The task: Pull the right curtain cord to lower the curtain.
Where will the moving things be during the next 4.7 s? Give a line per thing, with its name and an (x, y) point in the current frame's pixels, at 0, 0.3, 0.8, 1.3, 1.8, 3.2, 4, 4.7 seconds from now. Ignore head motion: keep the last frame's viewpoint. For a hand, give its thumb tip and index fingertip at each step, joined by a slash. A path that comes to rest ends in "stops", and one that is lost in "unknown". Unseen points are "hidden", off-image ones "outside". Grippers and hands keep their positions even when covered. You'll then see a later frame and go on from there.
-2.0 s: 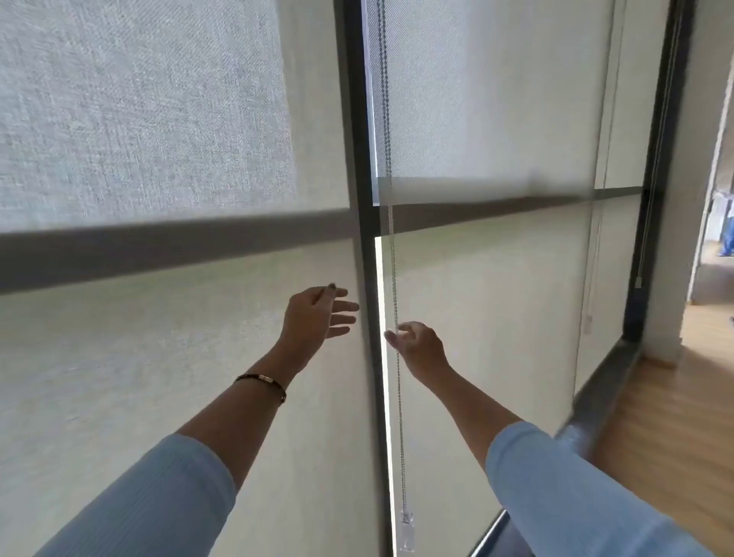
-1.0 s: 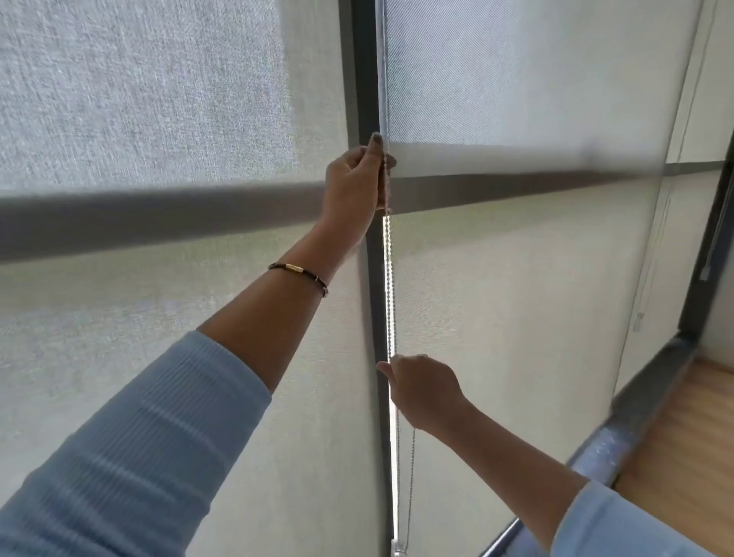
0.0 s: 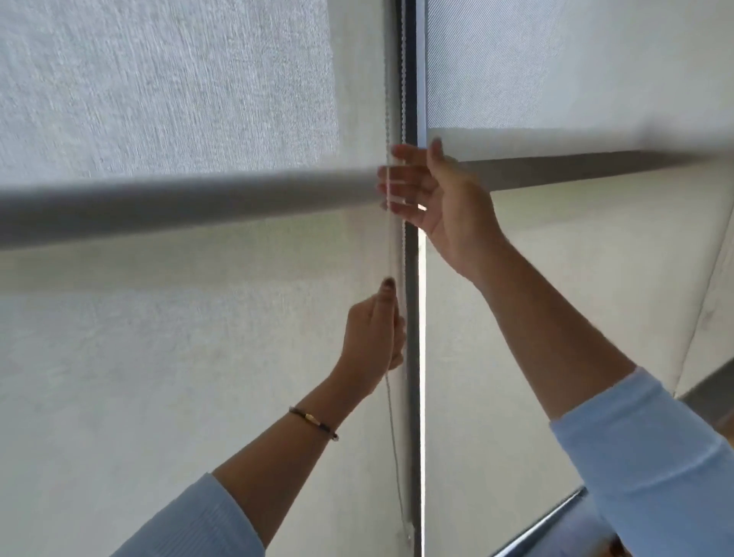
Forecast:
white beaded blind cord: (389, 264) (396, 273) (403, 266) (388, 272) (400, 240) (387, 245) (411, 220) (428, 261)
grey roller blind: (195, 276) (194, 274) (189, 260) (189, 256) (194, 248) (173, 206) (174, 158) (168, 108)
left hand: (391, 283)/(390, 327) (409, 387)/(398, 429) (359, 245)/(404, 269) (382, 90)/(387, 139) (398, 259)/(393, 303) outside/(419, 35) (410, 233)/(404, 274) (425, 334)/(434, 383)
right hand: (434, 149)/(391, 161) (408, 54)/(375, 63) (404, 203)/(390, 222) (396, 361)/(397, 378) (447, 173)/(413, 177) (384, 406)/(385, 426) (445, 122)/(400, 131) (431, 140)/(428, 171)

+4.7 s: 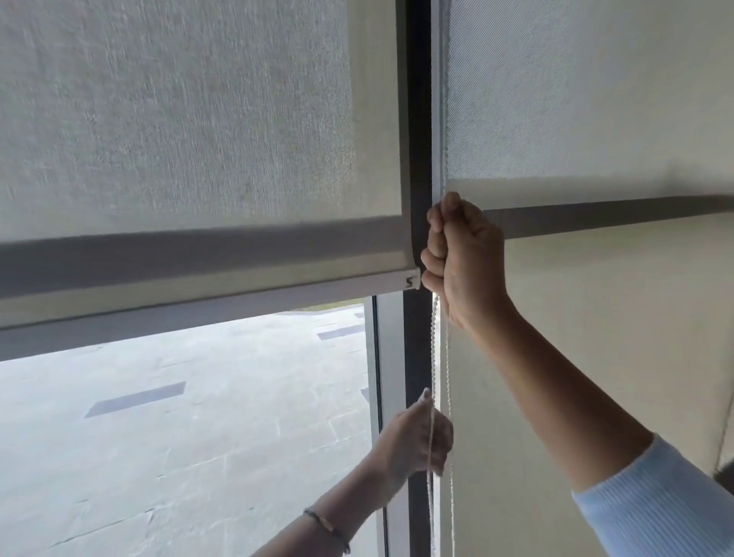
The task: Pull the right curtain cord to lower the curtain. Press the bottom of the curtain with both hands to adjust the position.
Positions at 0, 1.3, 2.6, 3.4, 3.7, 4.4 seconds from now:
white beaded blind cord: (439, 316) (427, 252) (405, 284) (403, 293) (409, 292) (463, 272)
grey roller blind: (201, 161) (198, 137) (193, 138) (165, 131) (164, 129) (70, 138)
left hand: (437, 390)/(446, 445) (431, 45)/(431, 75) (382, 54)/(380, 96) (400, 50)/(391, 45) (389, 43)/(389, 49) (260, 259)/(224, 193)
right hand: (443, 199)/(439, 229) (424, 278)/(419, 311) (449, 292)/(437, 303) (434, 318)/(423, 334) (436, 316)/(425, 328) (300, 269)/(314, 215)

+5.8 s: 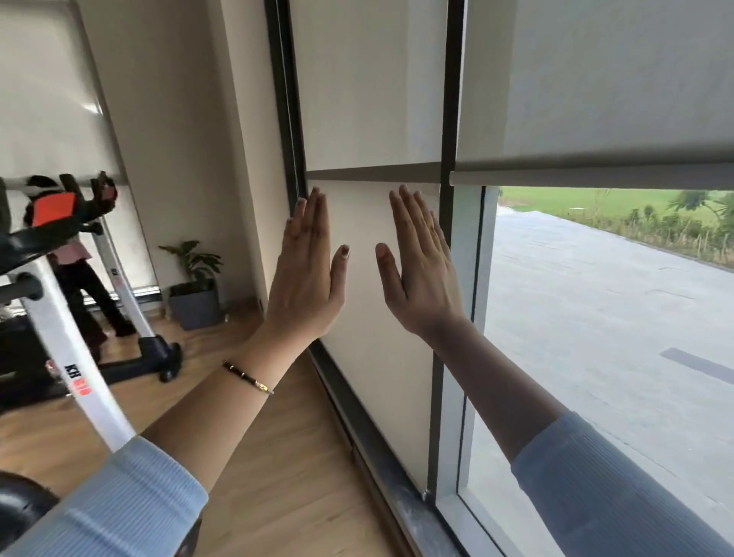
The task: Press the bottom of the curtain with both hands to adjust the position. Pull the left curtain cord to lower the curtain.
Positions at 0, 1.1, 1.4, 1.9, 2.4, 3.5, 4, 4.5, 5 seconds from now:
white beaded blind cord: hidden (271, 177) (271, 177) (271, 177) (271, 177) (300, 204) (305, 217) (301, 221) (294, 221)
grey roller blind: (373, 207) (373, 207) (373, 207) (373, 207) (373, 207) (373, 207) (373, 207) (373, 207) (264, 205)
left hand: (341, 245)/(317, 197) (248, 207)/(237, 188) (245, 209)/(235, 192) (248, 201)/(241, 189) (252, 200)/(248, 190) (277, 201)/(281, 203) (271, 179)/(271, 187) (256, 177)/(255, 185) (257, 181)/(254, 188)
right hand: (384, 244)/(399, 196) (272, 208)/(276, 190) (267, 210)/(271, 196) (276, 206)/(281, 198) (278, 205)/(282, 199) (301, 216)/(297, 217) (280, 224)/(272, 223) (268, 219)/(262, 220) (274, 210)/(269, 211)

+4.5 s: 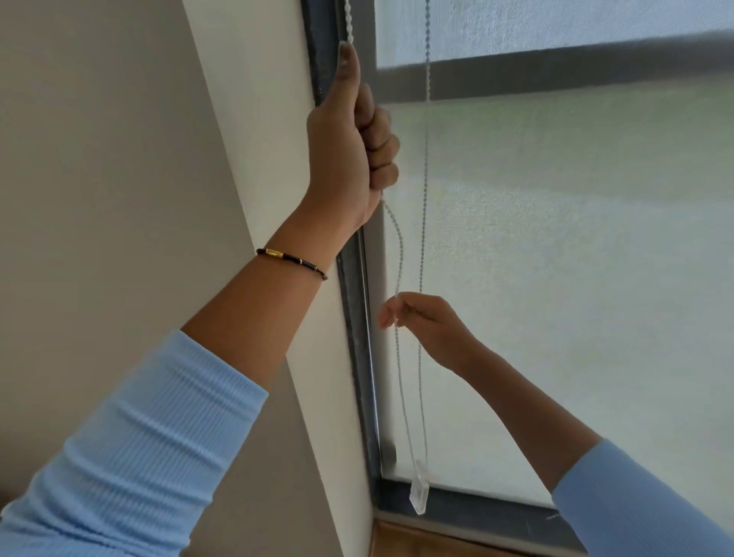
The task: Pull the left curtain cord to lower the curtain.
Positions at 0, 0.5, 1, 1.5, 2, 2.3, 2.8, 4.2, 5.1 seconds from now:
white beaded blind cord: (401, 253) (346, 262) (409, 239) (399, 247) (396, 235) (412, 243) (391, 220) (403, 243) (381, 243)
grey roller blind: (556, 253) (568, 240) (565, 244) (572, 243) (571, 240) (581, 226) (575, 210) (577, 161) (589, 104)
left hand: (354, 67)/(340, 130) (316, 101)/(329, 155) (370, 53)/(333, 24) outside/(367, 18) (388, 222)/(381, 275) (412, 280)/(394, 325) (332, 52)/(411, 95) (382, 226)/(419, 254) (369, 120)/(370, 183)
right hand: (397, 305)/(385, 322) (437, 252)/(428, 263) (413, 305)/(409, 323) (397, 329)/(394, 355) (449, 166)/(403, 181) (420, 30)/(413, 103) (387, 247)/(390, 301) (404, 139)/(392, 196) (434, 217)/(396, 211)

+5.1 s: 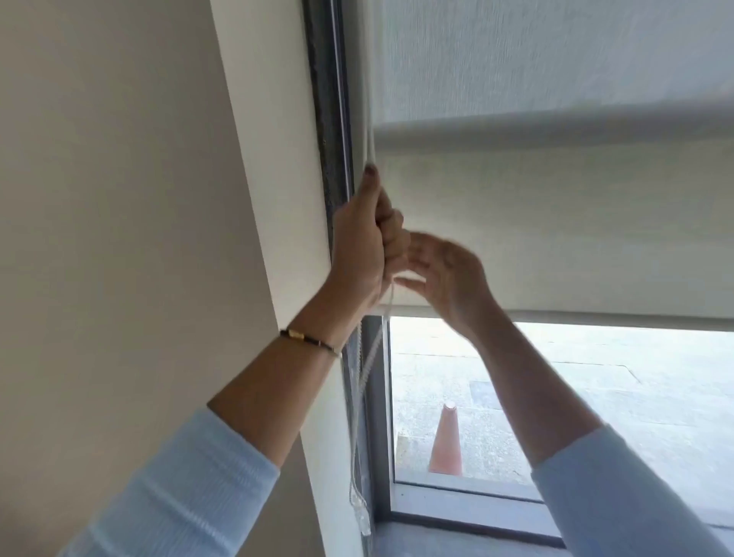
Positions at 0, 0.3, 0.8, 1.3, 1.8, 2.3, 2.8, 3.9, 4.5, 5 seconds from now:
white beaded blind cord: (376, 276) (401, 271) (401, 272) (392, 250) (375, 240) (378, 256) (373, 275) (377, 280) (392, 273) (397, 271)
grey roller blind: (550, 161) (553, 141) (538, 114) (554, 93) (570, 52) (575, 43) (581, 38) (576, 23) (578, 23) (569, 32)
left hand: (373, 170)/(374, 221) (408, 297)/(391, 340) (402, 335)/(424, 381) (367, 33)/(425, 81) (365, 52)/(357, 113) (352, 97)/(346, 156) (351, 119)/(343, 179) (359, 149)/(348, 208) (372, 134)/(362, 192) (375, 132)/(366, 191)
right hand: (427, 251)/(393, 245) (401, 99)/(364, 121) (398, 203)/(401, 246) (395, 274)/(405, 313) (395, 358)/(401, 395) (390, 381)/(402, 416) (388, 395)/(398, 426) (367, 312)/(354, 319) (388, 328)/(376, 333) (387, 330)/(379, 336)

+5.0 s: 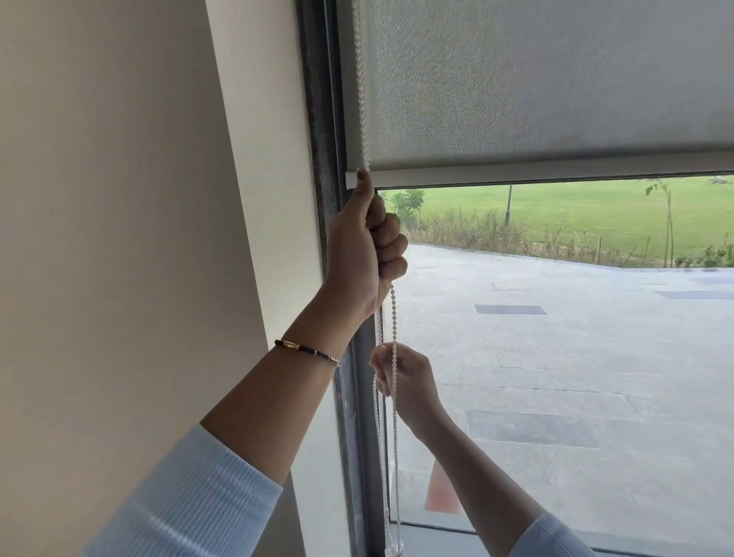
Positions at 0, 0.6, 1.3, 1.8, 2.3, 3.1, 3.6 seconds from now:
white beaded blind cord: (390, 304) (391, 299) (396, 293) (390, 297) (393, 300) (387, 293) (390, 287)
left hand: (368, 175)/(360, 229) (370, 150)/(358, 204) (375, 139)/(363, 198) (367, 166)/(357, 222) (368, 178)/(365, 235) (366, 167)/(356, 219) (368, 161)/(357, 215)
right hand: (381, 363)/(373, 370) (387, 371)/(376, 375) (389, 369)/(382, 377) (388, 357)/(375, 362) (388, 337)/(378, 349) (393, 347)/(385, 362) (383, 352)/(374, 359)

